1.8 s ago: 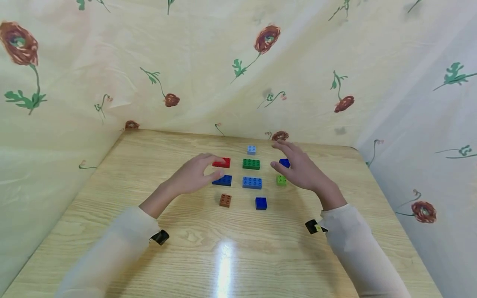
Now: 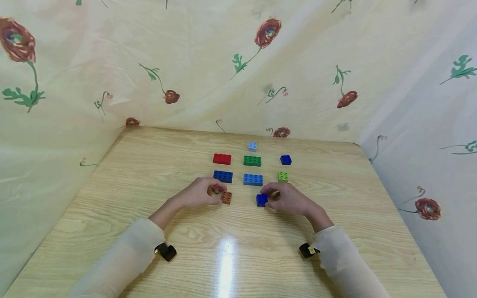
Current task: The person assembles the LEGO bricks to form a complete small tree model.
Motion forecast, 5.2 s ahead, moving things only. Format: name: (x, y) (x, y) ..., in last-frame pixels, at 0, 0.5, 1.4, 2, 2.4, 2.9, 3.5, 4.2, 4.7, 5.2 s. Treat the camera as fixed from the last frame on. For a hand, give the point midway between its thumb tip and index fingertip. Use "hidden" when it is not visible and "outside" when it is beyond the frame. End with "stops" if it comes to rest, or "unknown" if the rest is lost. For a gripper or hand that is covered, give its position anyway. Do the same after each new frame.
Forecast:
brown square LEGO brick: (226, 198) (226, 198) (229, 196) (233, 197) (234, 199) stops
dark blue square LEGO brick: (262, 199) (262, 199) (252, 194) (242, 192) (238, 193) stops
left hand: (232, 196) (232, 196) (235, 196) (239, 196) (240, 196) (241, 197) (241, 197) (242, 193) stops
right hand: (271, 200) (271, 201) (260, 194) (250, 193) (246, 194) stops

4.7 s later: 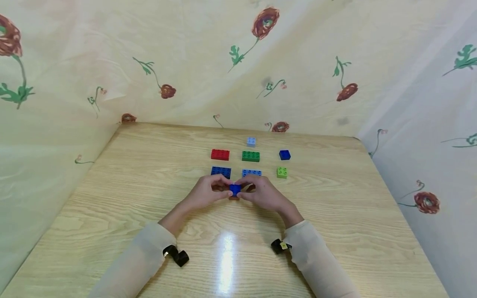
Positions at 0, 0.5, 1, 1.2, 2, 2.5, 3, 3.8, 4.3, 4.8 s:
lime green square LEGO brick: (282, 172) (282, 172) (282, 172) (282, 172) (282, 172) (282, 172) (282, 171) (265, 167) (247, 175) (235, 185)
right hand: (243, 191) (243, 191) (244, 190) (252, 185) (288, 163) (293, 167) (292, 171) (277, 168) (258, 176) (246, 185)

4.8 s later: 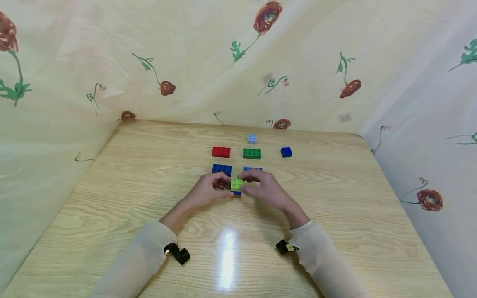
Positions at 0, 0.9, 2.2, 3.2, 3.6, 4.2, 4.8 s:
left hand: (241, 188) (243, 182) (242, 183) (233, 163) (235, 166) (235, 169) (232, 171)

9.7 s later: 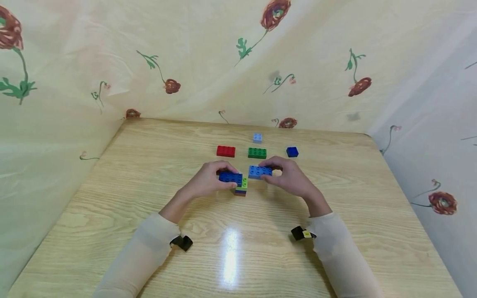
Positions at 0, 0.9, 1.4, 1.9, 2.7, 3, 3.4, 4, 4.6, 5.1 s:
light blue long LEGO brick: (260, 172) (254, 179) stops
right hand: (267, 173) (257, 180) (254, 180) (253, 182) (255, 180) (256, 180) (267, 168) (273, 150) (273, 149) (271, 154)

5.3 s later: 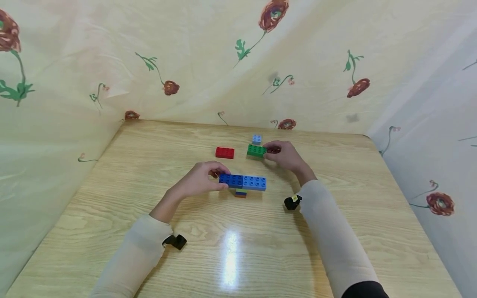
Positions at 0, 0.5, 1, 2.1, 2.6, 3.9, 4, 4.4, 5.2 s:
green long LEGO brick: (257, 151) (257, 154) (249, 169) (239, 177) stops
right hand: (271, 152) (272, 155) (265, 171) (255, 178) (255, 179) (255, 180) (255, 180) (254, 180) (282, 152)

